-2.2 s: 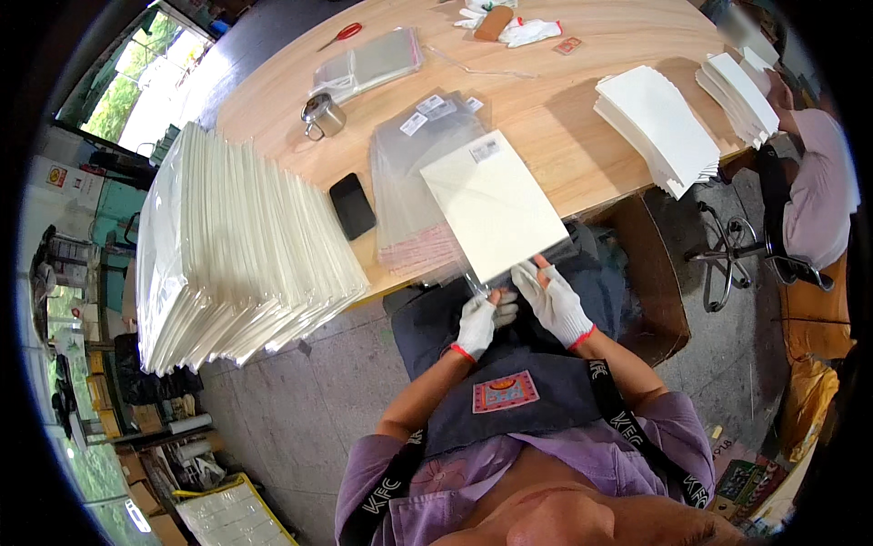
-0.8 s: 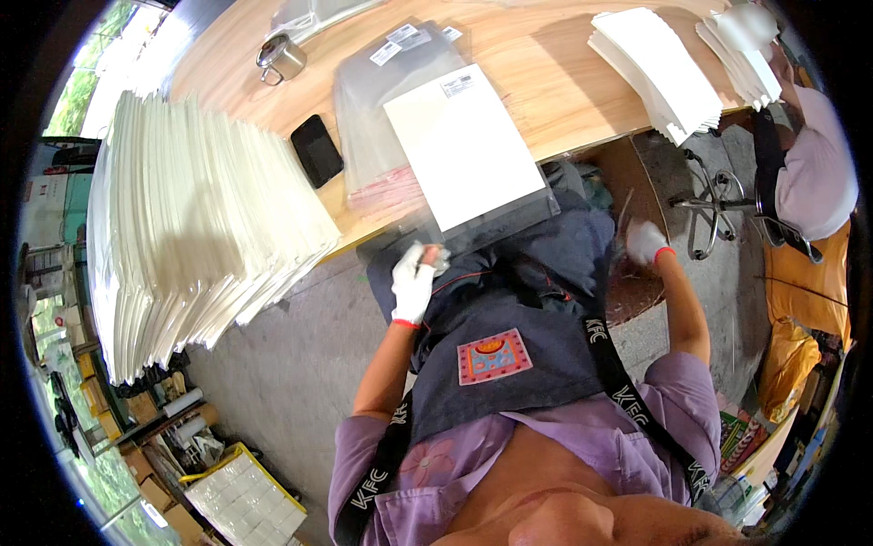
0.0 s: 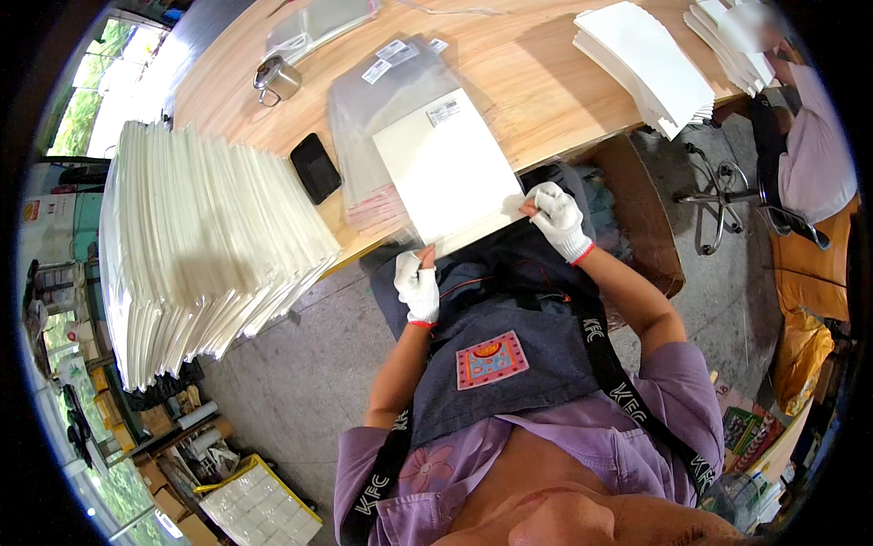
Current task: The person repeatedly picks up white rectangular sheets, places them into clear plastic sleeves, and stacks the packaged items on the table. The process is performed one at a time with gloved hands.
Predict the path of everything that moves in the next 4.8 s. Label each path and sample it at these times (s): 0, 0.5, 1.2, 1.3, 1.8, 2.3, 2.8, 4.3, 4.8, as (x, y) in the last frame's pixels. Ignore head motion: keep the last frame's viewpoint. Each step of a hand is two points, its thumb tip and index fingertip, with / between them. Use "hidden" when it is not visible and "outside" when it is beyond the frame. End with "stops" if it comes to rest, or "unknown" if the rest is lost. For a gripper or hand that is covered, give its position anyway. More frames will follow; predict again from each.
white sheet in clear sleeve: (449, 172) (446, 171) (112, 283) (117, 265) (110, 258) stops
white rectangular sheet: (648, 61) (648, 61) (648, 61) (648, 61) (648, 61) (649, 58) (597, 65) (469, 182) (459, 195)
clear plastic sleeve: hidden hidden hidden hidden (403, 127) (403, 127) (405, 127) (424, 155) (433, 163)
left hand: (433, 254)/(431, 249) (429, 238)/(434, 248) (117, 383)/(121, 367) (130, 378)/(128, 361) (355, 315)/(352, 304) (408, 213)/(401, 197) (410, 180)/(406, 166) (436, 225)/(442, 217) (426, 252)/(433, 233)
right hand: (524, 209)/(532, 209) (532, 186)/(526, 194) (132, 274)/(172, 271) (140, 255)/(184, 261) (672, 132)/(666, 128) (689, 98)/(686, 115) (667, 97)/(659, 94) (525, 218)/(517, 213) (506, 240)/(501, 236)

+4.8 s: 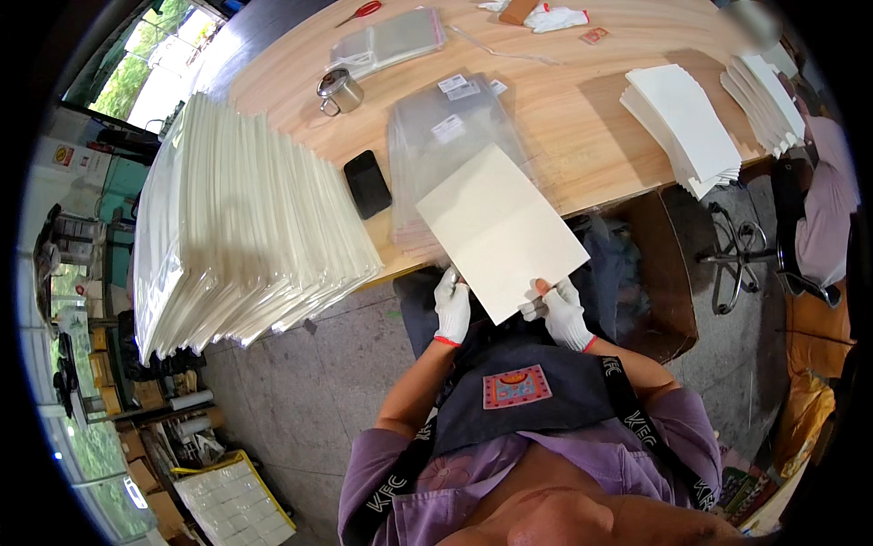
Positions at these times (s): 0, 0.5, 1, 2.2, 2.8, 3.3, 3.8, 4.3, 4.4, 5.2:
white rectangular sheet: (502, 232) (498, 193) (491, 189) (487, 196) (484, 205) (165, 221) (155, 224) stops
clear plastic sleeve: (480, 198) (498, 197) (491, 194) (488, 200) (484, 205) (165, 220) (155, 224) stops
white rectangular sheet: (686, 120) (686, 120) (686, 120) (686, 120) (686, 120) (686, 120) (686, 120) (686, 120) (686, 120) (557, 228)
clear plastic sleeve: hidden hidden hidden hidden hidden hidden (461, 160) (461, 160) (461, 160) (447, 146)
left hand: (463, 282)/(471, 265) (492, 291)/(500, 291) (473, 281)/(481, 286) (471, 289)/(475, 279) (461, 268)/(460, 278) (118, 392)/(125, 352) (180, 374)/(172, 350) (443, 304)/(449, 297) (456, 292)/(464, 284) (450, 204)/(449, 188)
right hand: (541, 280)/(536, 276) (533, 271)/(514, 267) (514, 255)/(503, 238) (560, 246)/(565, 240) (561, 235)/(553, 242) (300, 184)/(340, 217) (374, 200)/(376, 228) (710, 172)/(702, 184) (709, 166)/(703, 178) (636, 232)/(619, 227)

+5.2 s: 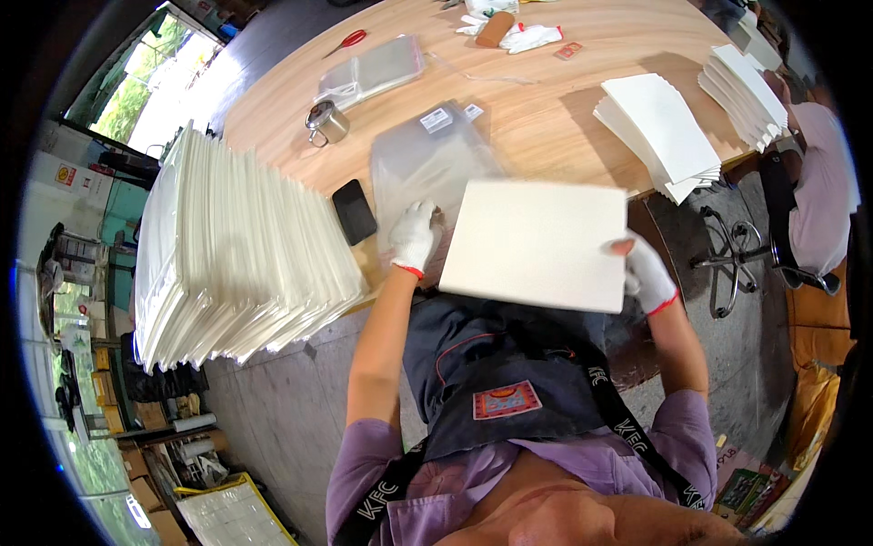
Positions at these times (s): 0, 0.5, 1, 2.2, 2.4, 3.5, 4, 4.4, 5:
white rectangular sheet: (536, 244) (525, 234) (515, 223) (445, 218) (445, 229) (444, 235) (443, 241) (442, 243) (138, 234)
clear plastic sleeve: (430, 171) (435, 181) (443, 182) (445, 225) (448, 236) (447, 242) (443, 241) (442, 243) (136, 237)
thin adhesive backing strip: hidden hidden hidden (491, 277) (537, 272) (640, 321) hidden hidden hidden
left hand: (435, 226)/(434, 211) (445, 235)/(457, 216) (457, 249)/(466, 237) (448, 309)/(456, 308) (437, 320)/(446, 324) (424, 333)/(423, 327) (429, 319)/(428, 316) (422, 306)/(422, 302) (117, 372)/(121, 341)
right hand: (613, 243)/(597, 239) (574, 268)/(566, 262) (566, 251)/(561, 247) (473, 316)/(470, 308) (617, 219)/(616, 223) (646, 307)/(647, 298) (509, 272)/(518, 268) (529, 254)/(529, 274) (228, 194)/(248, 217)

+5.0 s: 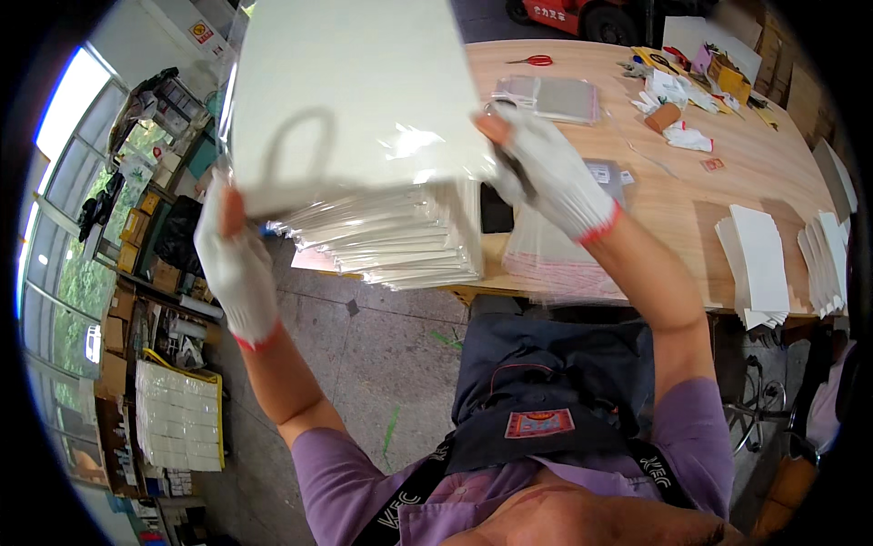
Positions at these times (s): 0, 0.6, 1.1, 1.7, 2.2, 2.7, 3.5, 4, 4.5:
white rectangular sheet: (760, 257) (760, 257) (759, 259) (723, 246) (619, 293) (606, 290) (596, 286) (591, 257) (590, 256)
clear plastic sleeve: hidden (571, 227) (571, 227) (575, 222) (569, 210) (569, 208) (582, 258) (591, 263) (590, 262)
left hand: (227, 192)/(250, 170) (371, 314)/(372, 305) (520, 322)/(527, 315) (549, 266)/(552, 249) (538, 253)/(548, 245) (531, 258)/(548, 238) (559, 311)/(564, 306) (550, 327)/(552, 332) (539, 321)/(542, 329)
right hand: (483, 118)/(481, 148) (633, 241)/(624, 241) (760, 304)/(751, 309) (760, 294)/(751, 291) (657, 328)/(652, 324) (637, 333)/(636, 328) (616, 336)/(612, 331) (586, 338)/(574, 335) (552, 337)/(559, 330)

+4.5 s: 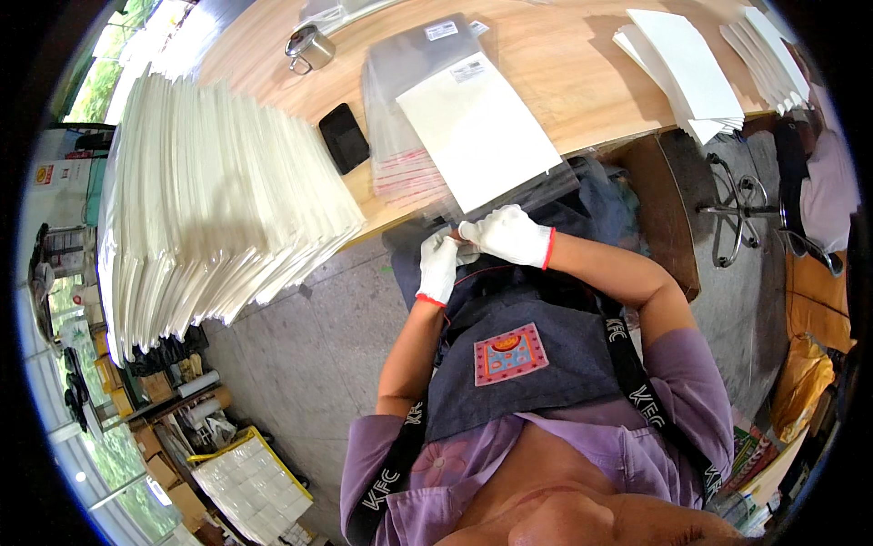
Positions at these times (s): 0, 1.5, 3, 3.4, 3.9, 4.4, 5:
white rectangular sheet: (477, 131) (462, 146) (107, 213) stops
clear plastic sleeve: (480, 138) (462, 147) (107, 213) stops
white rectangular sheet: (685, 64) (685, 64) (690, 67) (687, 62) (571, 123) (533, 161) (523, 166)
clear plastic sleeve: hidden hidden (445, 107) (445, 107) (423, 86) (430, 88) (434, 110)
left hand: (456, 227)/(465, 232) (447, 211)/(437, 227) (423, 212)/(423, 200) (449, 164)/(445, 137) (434, 153)/(426, 133) (421, 150)/(423, 135) (436, 179)/(448, 155)
right hand: (476, 240)/(480, 228) (546, 172)/(543, 187) (703, 121)/(693, 129) (728, 105)/(722, 102) (652, 141)/(644, 130) (593, 192)/(583, 192) (578, 201)/(575, 195)

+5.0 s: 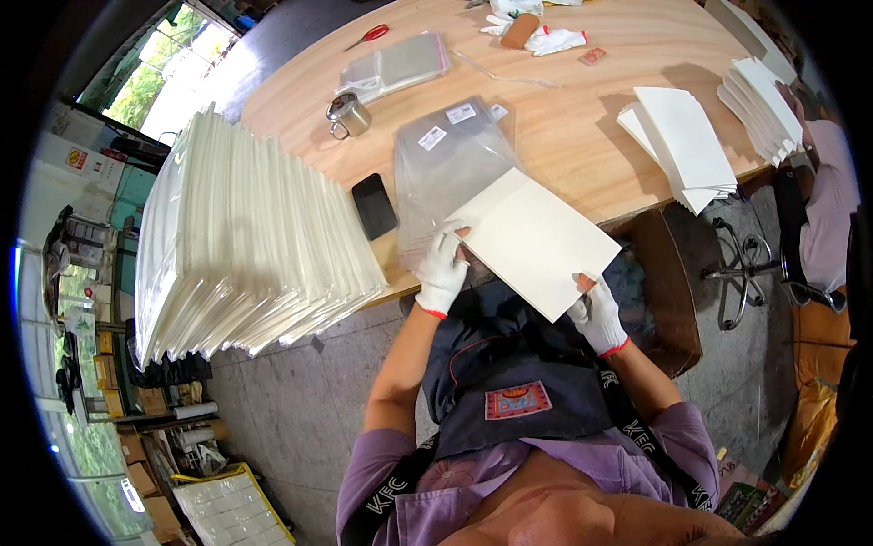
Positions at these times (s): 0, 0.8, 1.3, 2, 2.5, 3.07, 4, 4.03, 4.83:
white rectangular sheet: (532, 243) (505, 205) (498, 200) (495, 209) (494, 212) (489, 232) (168, 232) (172, 226) (155, 221)
clear plastic sleeve: (457, 188) (506, 210) (499, 207) (498, 215) (496, 218) (489, 233) (169, 231) (172, 225) (155, 221)
left hand: (454, 251)/(466, 230) (501, 296)/(512, 296) (480, 291)/(488, 298) (472, 299)/(479, 305) (476, 295)/(480, 284) (453, 295)/(457, 300) (119, 335)/(120, 324) (126, 334)/(125, 323) (447, 321)/(449, 314)
right hand: (580, 275)/(578, 270) (544, 279)/(530, 271) (528, 257)/(522, 243) (613, 231)/(609, 229) (588, 259)/(580, 238) (563, 247)/(560, 260) (184, 225)/(219, 242) (184, 223)/(221, 242) (697, 187)/(690, 193)

